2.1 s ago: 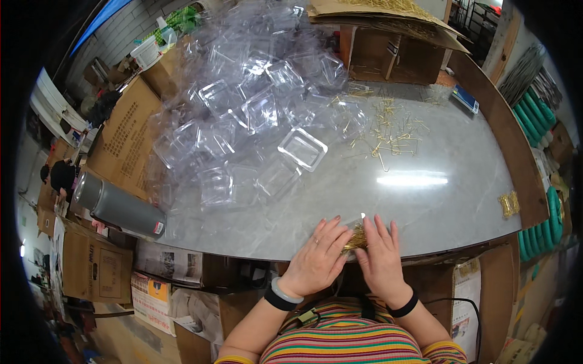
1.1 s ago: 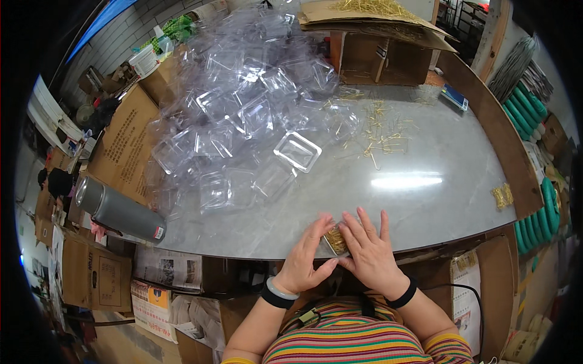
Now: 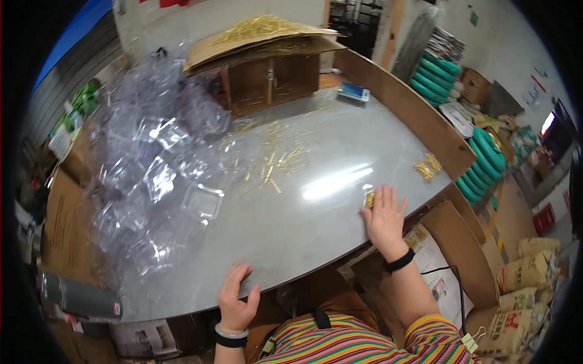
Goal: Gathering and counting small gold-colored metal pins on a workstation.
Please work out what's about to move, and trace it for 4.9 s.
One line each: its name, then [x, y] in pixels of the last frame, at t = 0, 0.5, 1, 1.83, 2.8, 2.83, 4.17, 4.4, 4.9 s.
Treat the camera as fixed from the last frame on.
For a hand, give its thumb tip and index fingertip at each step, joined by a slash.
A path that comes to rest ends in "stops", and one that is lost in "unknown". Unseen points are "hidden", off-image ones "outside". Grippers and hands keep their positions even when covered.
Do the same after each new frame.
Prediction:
bundle of gold pins: [371, 199] [409, 175] [414, 181] stops
bunch of loose gold pins: [277, 157] [277, 157] [277, 157] [277, 201] [257, 226] [257, 228] [262, 249] [265, 247] [270, 246]
left hand: [255, 288]/[246, 268] [252, 284]/[246, 269] [258, 272]/[245, 258] [270, 272]/[254, 255] [268, 276]/[252, 246] [268, 276]/[250, 245] [276, 262]/[252, 239] [275, 263]/[263, 245] [273, 263]/[270, 249]
right hand: [362, 210]/[380, 189] [395, 180]/[416, 168] [283, 157]/[286, 135] [303, 215]/[301, 185] [294, 273]/[272, 263] [294, 271]/[272, 259] [270, 225]/[258, 223] [283, 228]/[268, 222] [277, 220]/[268, 207]

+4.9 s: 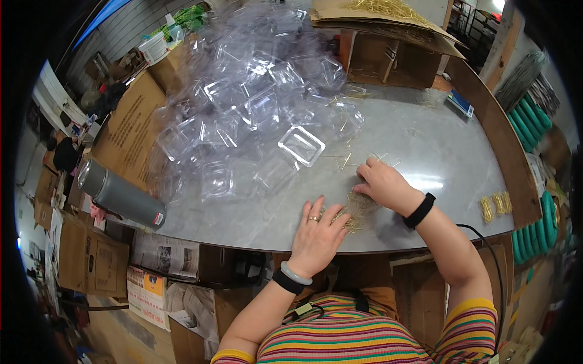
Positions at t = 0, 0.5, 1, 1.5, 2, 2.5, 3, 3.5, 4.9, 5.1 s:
bunch of loose gold pins: [353, 213] [350, 216] [354, 222] [351, 226] [352, 225] [358, 229] [357, 229] [354, 227] [337, 228] [338, 233]
left hand: [344, 230]/[347, 216] [345, 230]/[333, 198] [350, 238]/[349, 209] [347, 241]/[342, 206] [350, 240]/[334, 199] [345, 244]/[351, 216] [343, 244]/[348, 211] [341, 243]/[349, 213] [331, 248]/[328, 213] [339, 248]/[340, 212]
right hand: [361, 191]/[357, 176] [356, 203]/[346, 192] [373, 217]/[379, 194] [362, 181]/[350, 177] [386, 232]/[383, 213] [365, 231]/[377, 205] [369, 240]/[372, 214] [361, 242]/[367, 213] [355, 236]/[348, 216] [343, 239]/[345, 209]

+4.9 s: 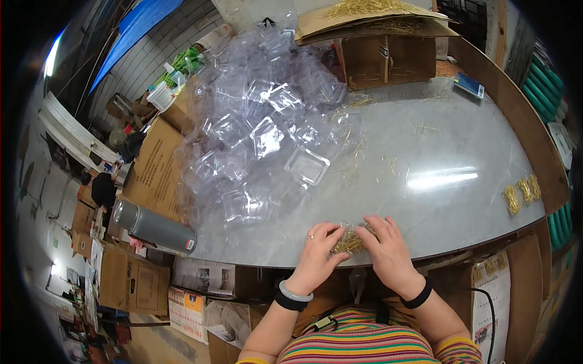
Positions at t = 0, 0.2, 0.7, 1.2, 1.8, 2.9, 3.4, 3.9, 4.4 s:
left hand: [348, 260]/[342, 227] [355, 260]/[353, 224] [353, 250]/[347, 222] [357, 259]/[347, 224] [354, 259]/[341, 216] [345, 253]/[336, 229] [338, 257]/[339, 225] [350, 255]/[352, 233] [355, 257]/[352, 226]
right hand: [368, 247]/[359, 228] [356, 251]/[354, 222] [381, 253]/[386, 228] [376, 264]/[367, 249] [364, 256]/[353, 224] [357, 250]/[355, 227] [362, 259]/[355, 233] [356, 255]/[355, 223] [368, 256]/[361, 224]

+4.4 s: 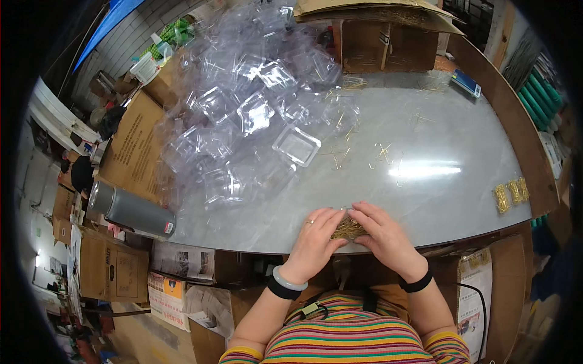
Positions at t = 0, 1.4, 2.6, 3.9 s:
left hand: [344, 244]/[342, 212] [348, 234]/[346, 207] [338, 242]/[328, 196] [335, 237]/[336, 207]
right hand: [357, 244]/[352, 210] [363, 213]/[363, 209] [351, 246]/[349, 212] [331, 237]/[340, 208]

